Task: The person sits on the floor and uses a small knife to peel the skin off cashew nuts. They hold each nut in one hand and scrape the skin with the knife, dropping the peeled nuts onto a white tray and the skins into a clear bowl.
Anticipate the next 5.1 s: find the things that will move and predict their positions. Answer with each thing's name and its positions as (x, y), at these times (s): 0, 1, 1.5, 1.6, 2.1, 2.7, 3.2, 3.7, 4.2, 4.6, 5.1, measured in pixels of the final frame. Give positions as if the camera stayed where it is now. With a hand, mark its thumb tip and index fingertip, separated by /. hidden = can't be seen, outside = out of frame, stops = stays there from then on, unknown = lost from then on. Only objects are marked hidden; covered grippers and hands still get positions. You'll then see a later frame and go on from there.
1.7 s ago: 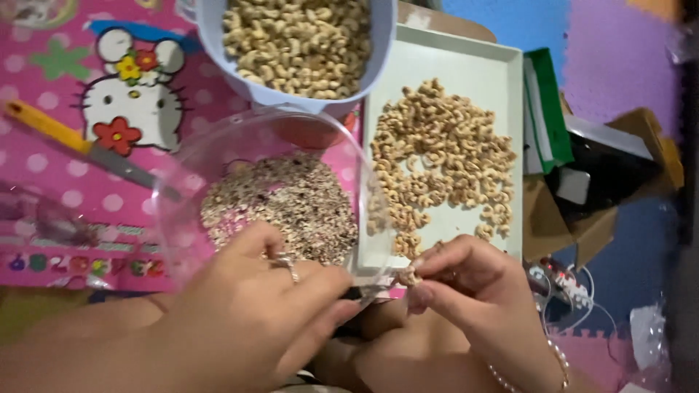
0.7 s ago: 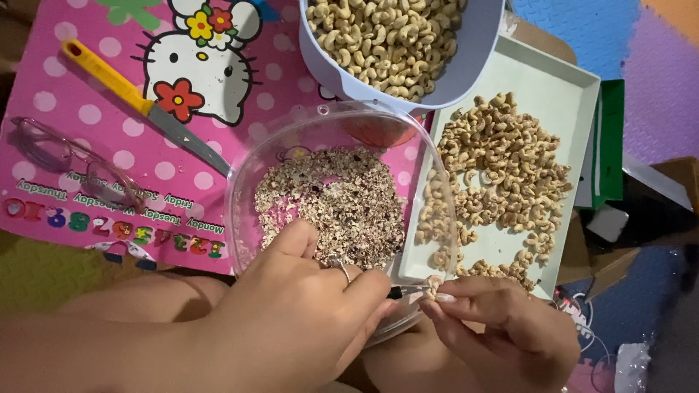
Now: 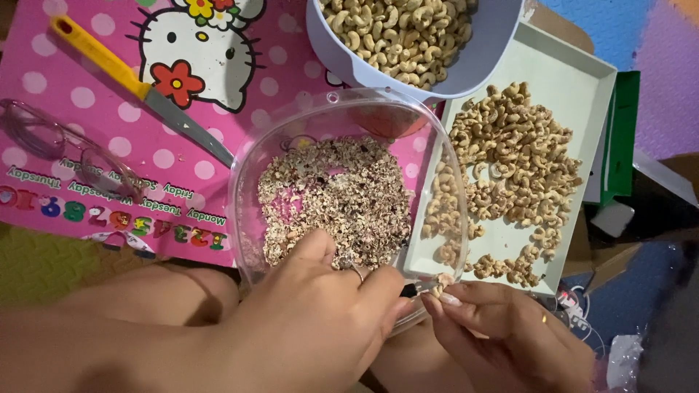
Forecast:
small black-handled knife: (408, 290) (394, 265) (394, 251) (379, 224) (320, 178) (312, 174) (378, 216) (427, 307) (393, 301) stops
cashew nut: (440, 285) (433, 291) (437, 274) (445, 224) hidden hidden hidden hidden hidden hidden hidden
cashew nut: hidden hidden hidden hidden hidden (512, 266) (548, 282) (497, 321) (442, 298) stops
left hand: (401, 307)/(367, 299) (414, 284)/(366, 296) (424, 271)/(395, 283) (420, 239)/(404, 258) (351, 206)/(364, 218) (324, 203)/(330, 214) (389, 239)/(397, 238) (428, 328)/(412, 321) (379, 306)/(361, 300) (336, 290)/(343, 309) (345, 291)/(352, 298)
right hand: (435, 310)/(454, 324) (430, 312)/(469, 299) (437, 298)/(465, 285) (448, 239)/(460, 229) (625, 228)/(654, 212) (518, 271)/(517, 266) (550, 285)/(559, 277) (487, 349)/(505, 309) (427, 330)/(442, 275) (425, 328)/(441, 273) (421, 327)/(442, 270)

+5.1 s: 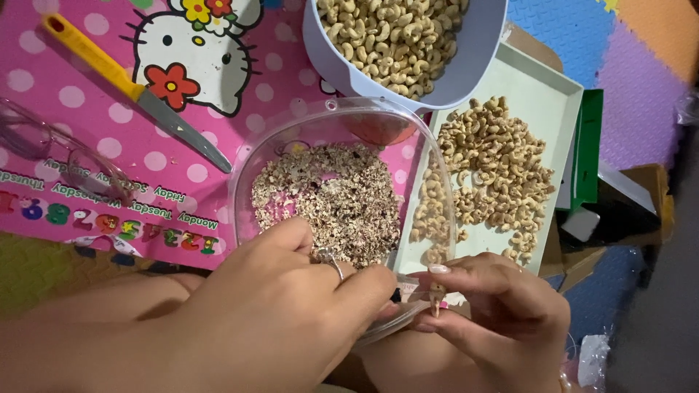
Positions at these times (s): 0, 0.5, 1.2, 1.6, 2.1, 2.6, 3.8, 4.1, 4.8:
small black-handled knife: (395, 295) (388, 288) (384, 287) (384, 284) (384, 282) (385, 281) (382, 288) (377, 283) (388, 288)
cashew nut: (437, 297) (422, 290) (421, 287) (421, 287) (418, 284) (417, 283) (414, 284) (415, 285) (426, 283)
left hand: (349, 291)/(355, 297) (374, 295)/(349, 302) (373, 285)/(338, 297) (372, 289)/(343, 294) (374, 291)/(342, 301) (378, 292)/(352, 303) (376, 287)/(345, 319) (373, 294)/(341, 299) (384, 300)/(368, 288)
right hand: (420, 324)/(439, 269) (412, 309)/(420, 273) (408, 313)/(421, 266) (403, 316)/(421, 266) (406, 306)/(421, 270) (407, 301)/(416, 270) (401, 302)/(410, 270) (403, 310)/(417, 268) (414, 308)/(424, 268)

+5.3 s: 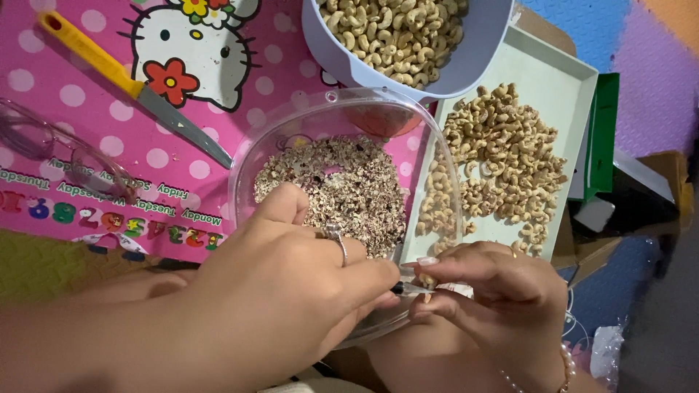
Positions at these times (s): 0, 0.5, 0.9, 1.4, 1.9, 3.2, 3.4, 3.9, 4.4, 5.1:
small black-handled knife: (398, 288) (412, 271) (403, 282) (416, 265) (401, 262) (395, 336) (378, 337) (362, 264) (388, 297) (390, 298)
cashew nut: (427, 285) (430, 275) (428, 278) (435, 262) (444, 269) (439, 380) (414, 384) (407, 266) (420, 264) (411, 285)
left hand: (390, 287)/(363, 288) (378, 252)/(388, 253) (385, 261)/(352, 284) (386, 252)/(392, 251) (396, 274)/(371, 276) (419, 357)/(381, 331) (401, 374)/(351, 361) (391, 267)/(372, 260) (390, 295)/(383, 283) (385, 297)/(371, 297)
right hand: (416, 309)/(427, 261) (418, 303)/(432, 257) (412, 301)/(429, 258) (417, 285)/(437, 252) (426, 278)/(456, 270) outside/(396, 380) outside (411, 281)/(391, 291) (431, 264)/(404, 287) (423, 291)/(394, 303)

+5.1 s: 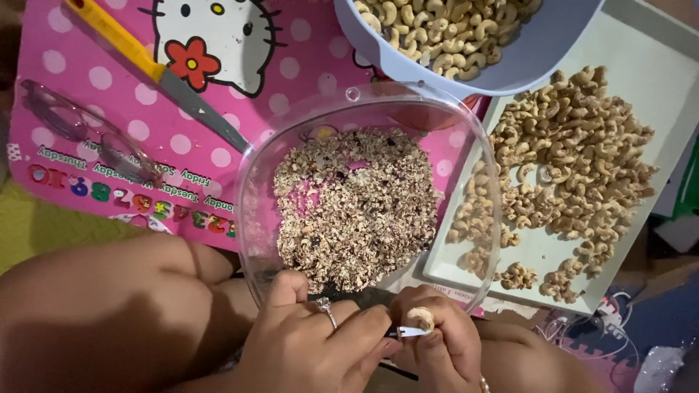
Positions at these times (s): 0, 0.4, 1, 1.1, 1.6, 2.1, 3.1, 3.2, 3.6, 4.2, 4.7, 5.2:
small black-handled knife: (393, 332) (391, 316) (388, 313) (388, 312) (385, 312) (384, 307) (371, 296) (377, 306) (390, 318) (404, 313) (370, 319) (383, 313)
cashew nut: (421, 319) (416, 308) (424, 301) (424, 301) (416, 302) (410, 302) (408, 308) (417, 304) (427, 312) (422, 314) (428, 318) (438, 320)
left hand: (386, 334)/(374, 324) (390, 321)/(378, 305) (387, 319)/(377, 309) (387, 319)/(375, 307) (388, 317)/(374, 302) (386, 313)/(375, 294) (374, 303)/(384, 280) (379, 312)/(396, 277) (396, 324)/(409, 278) (388, 307)/(414, 281) (386, 325)/(421, 295) (402, 354)/(420, 297)
right hand: (431, 332)/(401, 331) (425, 325)/(398, 332) (422, 319)/(400, 304) (424, 319)/(401, 304) (416, 319)/(396, 308) (407, 318)/(392, 304) (409, 322)/(383, 324) (418, 318)/(393, 325) (436, 317)/(432, 308) (427, 326)/(407, 349) (433, 332)/(410, 348) (451, 329)/(432, 362)

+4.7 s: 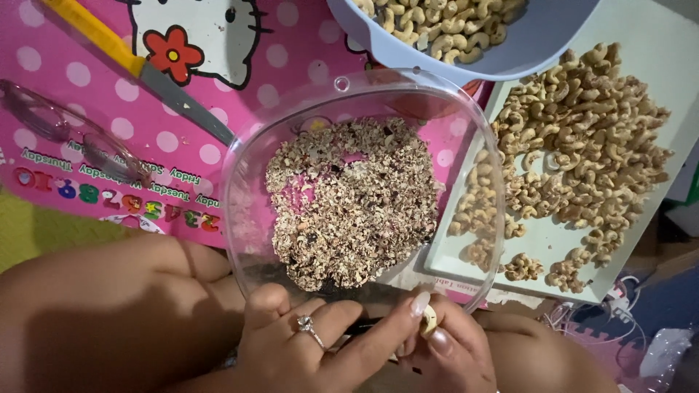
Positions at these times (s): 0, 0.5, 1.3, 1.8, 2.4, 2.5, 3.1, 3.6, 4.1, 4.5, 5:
small black-handled knife: (366, 325) (379, 317) (415, 317) (421, 319) (352, 330) (359, 338) (357, 312) (357, 315) (357, 323) (358, 321) (354, 314)
cashew nut: (428, 319) (438, 323) (443, 312) (443, 307) (404, 325) (401, 327) (405, 319) (406, 320) (408, 325) stops
left hand: (382, 331)/(419, 299) (400, 361)/(418, 300) (375, 331)/(411, 297) (388, 325)/(415, 294) (385, 343)/(372, 312) (390, 346)/(383, 323) (391, 325)/(387, 334) (395, 326)/(386, 334) (397, 337)/(386, 338) (396, 340)/(388, 340) (391, 330)/(384, 338)
right hand: (433, 335)/(409, 350) (451, 334)/(432, 366) (449, 329)/(418, 343) (439, 325)/(419, 319) (410, 349)/(388, 328) (405, 346)/(390, 339) (407, 335)/(401, 347) (411, 336)/(411, 350) (414, 344)/(413, 355) (421, 343)/(408, 365) (414, 347)/(398, 352)

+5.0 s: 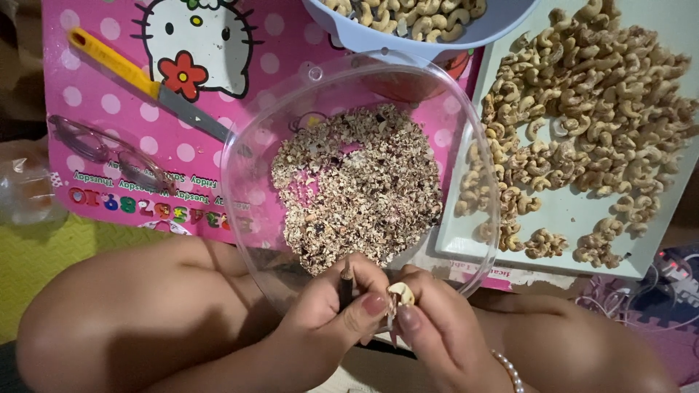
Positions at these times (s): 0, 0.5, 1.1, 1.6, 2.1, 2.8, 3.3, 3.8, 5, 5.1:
small black-handled knife: (346, 286) (331, 298) (326, 320) (315, 317) (326, 330) (315, 338) (312, 313) (312, 297) (386, 301) (387, 302)
cashew nut: (401, 296) (396, 295) (403, 296) (386, 295) (396, 300) (399, 316) (390, 306) (400, 297) (426, 289) (427, 288)
left hand: (380, 298)/(379, 309) (391, 301)/(386, 283) (391, 297)/(393, 289) (381, 290)/(379, 278) (392, 295)/(388, 282) (395, 317)/(395, 300) (385, 303)/(388, 295) (375, 291)/(380, 282) (381, 311)/(387, 293) (383, 310)/(389, 294)
right hand: (402, 312)/(393, 322) (400, 300)/(401, 340) (413, 304)/(406, 349) (384, 319)/(402, 281) (406, 315)/(399, 296) (409, 316)/(388, 320) (428, 356)/(401, 313) (401, 308)/(408, 288) (419, 296)/(427, 286) (421, 295)/(429, 285)

